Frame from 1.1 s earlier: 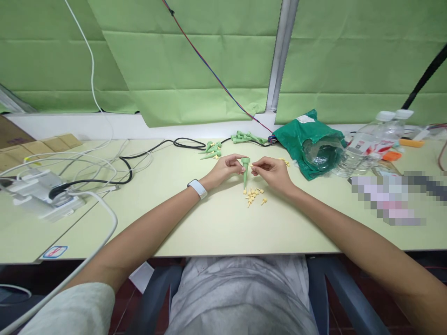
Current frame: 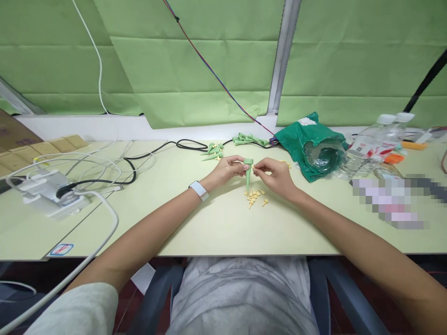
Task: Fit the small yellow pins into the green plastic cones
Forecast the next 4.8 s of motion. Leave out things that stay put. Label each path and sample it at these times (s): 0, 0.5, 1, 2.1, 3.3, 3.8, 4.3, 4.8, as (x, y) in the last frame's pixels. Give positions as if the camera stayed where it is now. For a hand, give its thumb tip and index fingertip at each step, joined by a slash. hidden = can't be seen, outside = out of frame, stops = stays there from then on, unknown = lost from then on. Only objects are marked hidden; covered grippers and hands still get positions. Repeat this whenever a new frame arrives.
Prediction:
green plastic cone: (249, 172) (248, 172) (248, 175) (247, 173) (238, 168) (235, 162) (241, 164) (242, 164)
small yellow pin: (253, 167) (252, 169) (251, 171) (251, 170) (243, 164) (240, 164) (245, 169) (245, 170)
small yellow pin: hidden hidden hidden hidden hidden (260, 188) (255, 170) (253, 171)
left hand: (250, 168)/(247, 166) (250, 168)/(245, 168) (249, 170)/(244, 169) (248, 169)/(244, 169) (241, 164)/(241, 158) (239, 165)/(236, 161) (245, 172)/(241, 167) (248, 171)/(242, 167)
right hand: (252, 170)/(255, 171) (251, 171)/(255, 173) (249, 173)/(255, 174) (251, 173)/(255, 172) (262, 185)/(263, 183) (265, 190)/(263, 189) (254, 171)/(254, 172) (254, 171)/(253, 173)

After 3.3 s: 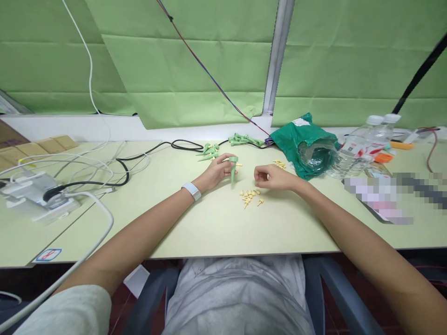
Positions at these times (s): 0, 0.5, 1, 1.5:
small yellow pin: hidden (255, 189) (250, 170) (248, 171)
left hand: (236, 164)/(236, 159) (235, 166)/(231, 162) (241, 172)/(237, 168) (243, 171)/(238, 168)
right hand: (258, 185)/(258, 183) (261, 190)/(259, 189) (250, 171)/(249, 173) (249, 172)/(249, 174)

